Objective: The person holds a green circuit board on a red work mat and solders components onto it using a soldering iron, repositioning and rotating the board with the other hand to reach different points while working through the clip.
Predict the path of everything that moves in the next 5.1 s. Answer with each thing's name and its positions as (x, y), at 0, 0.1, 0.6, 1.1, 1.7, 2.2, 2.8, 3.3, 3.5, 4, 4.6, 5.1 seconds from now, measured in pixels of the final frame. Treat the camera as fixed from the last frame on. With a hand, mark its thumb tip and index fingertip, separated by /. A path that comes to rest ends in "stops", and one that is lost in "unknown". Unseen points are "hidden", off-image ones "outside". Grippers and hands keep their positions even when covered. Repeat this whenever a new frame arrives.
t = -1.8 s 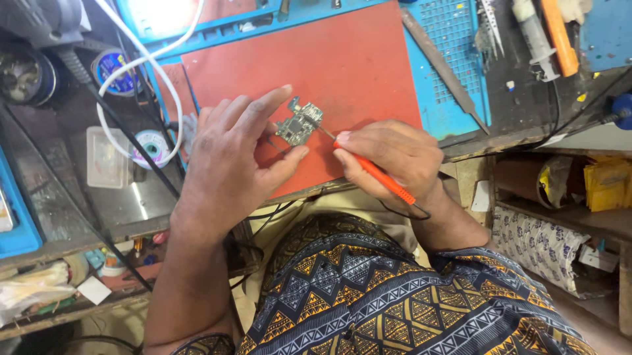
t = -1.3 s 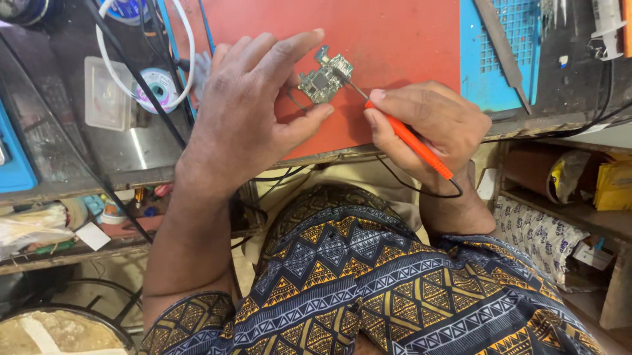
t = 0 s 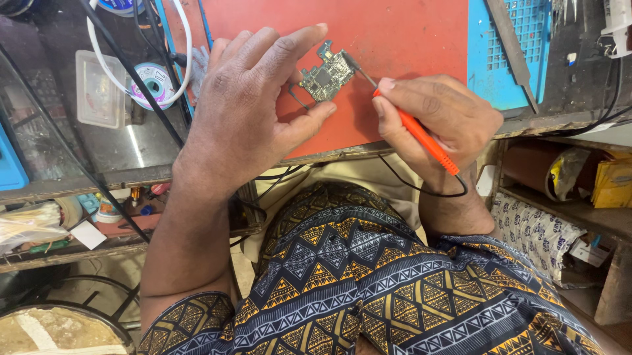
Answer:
green circuit board: (326, 78) (327, 76) (327, 76) (331, 87) (332, 88) (333, 88) (333, 87) (333, 84) (333, 83) (340, 84) (355, 80) (361, 77)
orange-handled soldering iron: (405, 117) (400, 123) (412, 115) (419, 122) (417, 123) (416, 121) (413, 116) (412, 123) (413, 115) (418, 122) (413, 119) (412, 121)
left hand: (327, 111)/(316, 33) (325, 111)/(316, 33) (330, 112)/(318, 32) (323, 122)/(321, 22) (324, 124)/(319, 28) (324, 122)/(323, 26) (323, 124)/(318, 32) (324, 123)/(324, 20) (324, 122)/(322, 27) (330, 124)/(326, 13) (360, 118)/(330, 9) (362, 120)/(327, 11)
right hand: (376, 100)/(384, 87) (376, 100)/(383, 88) (388, 97)/(398, 83) (399, 107)/(404, 92) (391, 110)/(398, 93) (389, 106)/(394, 88) (384, 102)/(390, 90) (381, 103)/(387, 88) (387, 100)/(392, 85) stops

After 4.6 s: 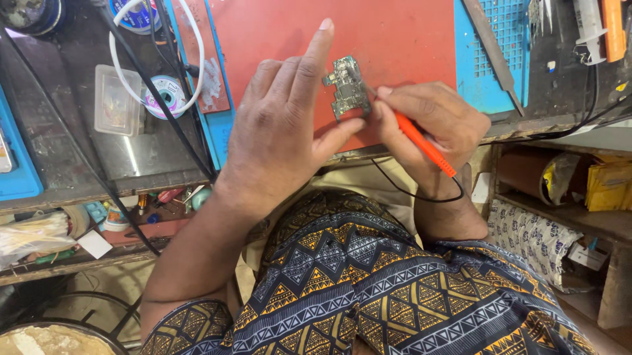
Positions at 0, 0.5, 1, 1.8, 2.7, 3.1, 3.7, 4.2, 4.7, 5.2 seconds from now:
left hand: (353, 124)/(322, 22) (356, 126)/(320, 24) (354, 125)/(321, 121) (354, 127)/(320, 123) (355, 126)/(322, 118) (351, 128)/(316, 124) (352, 127)/(319, 121) (352, 128)/(319, 119) (354, 128)/(322, 116) (353, 129)/(319, 122)

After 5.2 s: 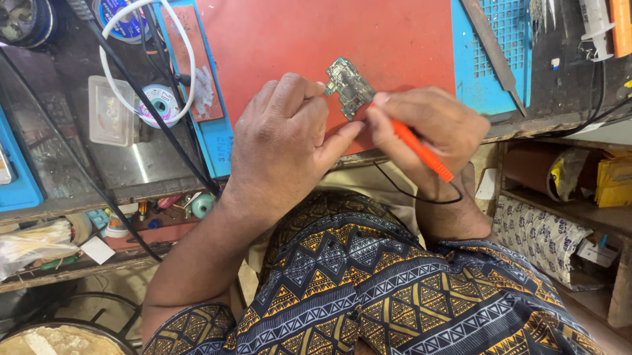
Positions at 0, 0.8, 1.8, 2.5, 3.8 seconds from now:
right hand: (373, 113)/(380, 102) (370, 111)/(379, 98) (372, 108)/(379, 94) (372, 108)/(380, 92) (378, 101)/(389, 92)

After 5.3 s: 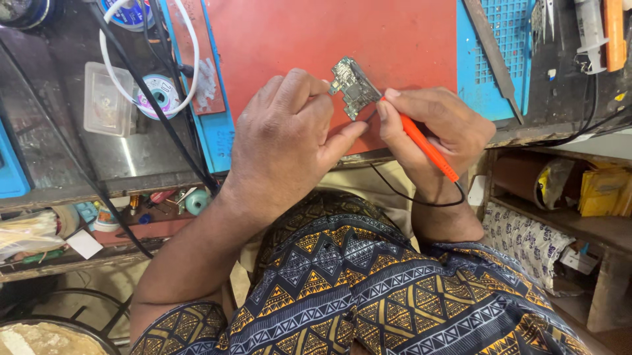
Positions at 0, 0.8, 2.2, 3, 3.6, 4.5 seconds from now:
right hand: (385, 104)/(395, 97) (385, 107)/(394, 99) (385, 111)/(393, 102) (386, 110)/(395, 103) (383, 111)/(392, 100) (376, 113)/(384, 103)

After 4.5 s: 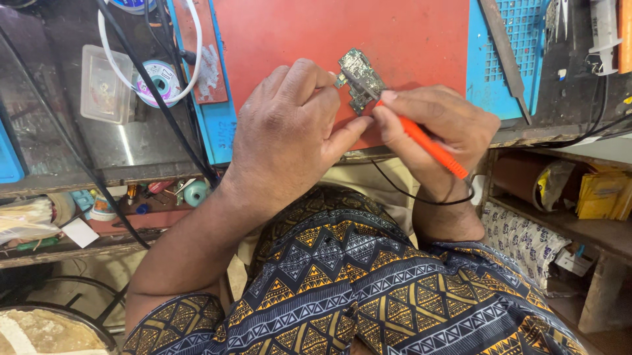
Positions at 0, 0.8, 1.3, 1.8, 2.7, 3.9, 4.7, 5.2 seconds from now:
orange-handled soldering iron: (409, 127) (436, 96) (436, 89) (438, 86) (436, 85) (411, 122) (415, 116) (407, 124)
left hand: (363, 126)/(330, 110) (365, 126)/(328, 120) (363, 128)/(328, 123) (364, 128)/(330, 119) (365, 126)/(333, 115) (364, 126)/(334, 114) (363, 126)/(333, 114) (361, 128)/(329, 118)
right hand: (382, 108)/(391, 97) (400, 94)/(410, 71) (401, 88)/(412, 66) (401, 85)/(412, 63) (400, 83)/(410, 61) (383, 103)/(392, 90) (385, 96)/(395, 84) (383, 101)/(393, 90)

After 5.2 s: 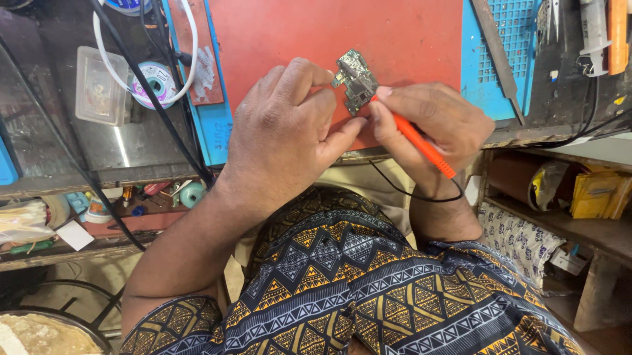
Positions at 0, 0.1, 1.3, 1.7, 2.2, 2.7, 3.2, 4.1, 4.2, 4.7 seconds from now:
green circuit board: (355, 80) (358, 80) (356, 81) (355, 80) (356, 81) (355, 82) (356, 83) (334, 77) (327, 75) (320, 93)
orange-handled soldering iron: (402, 124) (412, 117) (407, 124) (407, 124) (402, 132) (407, 129) (429, 122) (436, 101) (427, 102) (414, 134)
left hand: (356, 129)/(325, 119) (357, 128)/(321, 122) (356, 128)/(320, 121) (355, 128)/(318, 121) (355, 128)/(317, 124) (354, 128)/(316, 128) (361, 134)/(318, 115) (341, 105)/(312, 21) (325, 100)/(315, 28) (299, 88)/(329, 68)
right hand: (379, 102)/(388, 91) (381, 98)/(389, 86) (380, 105)/(386, 98) (379, 105)/(387, 97) (378, 109)/(388, 102) (381, 110)/(390, 102) (407, 100)/(413, 95) (433, 79)/(424, 72) (417, 82)/(414, 76) (389, 125)/(394, 111)

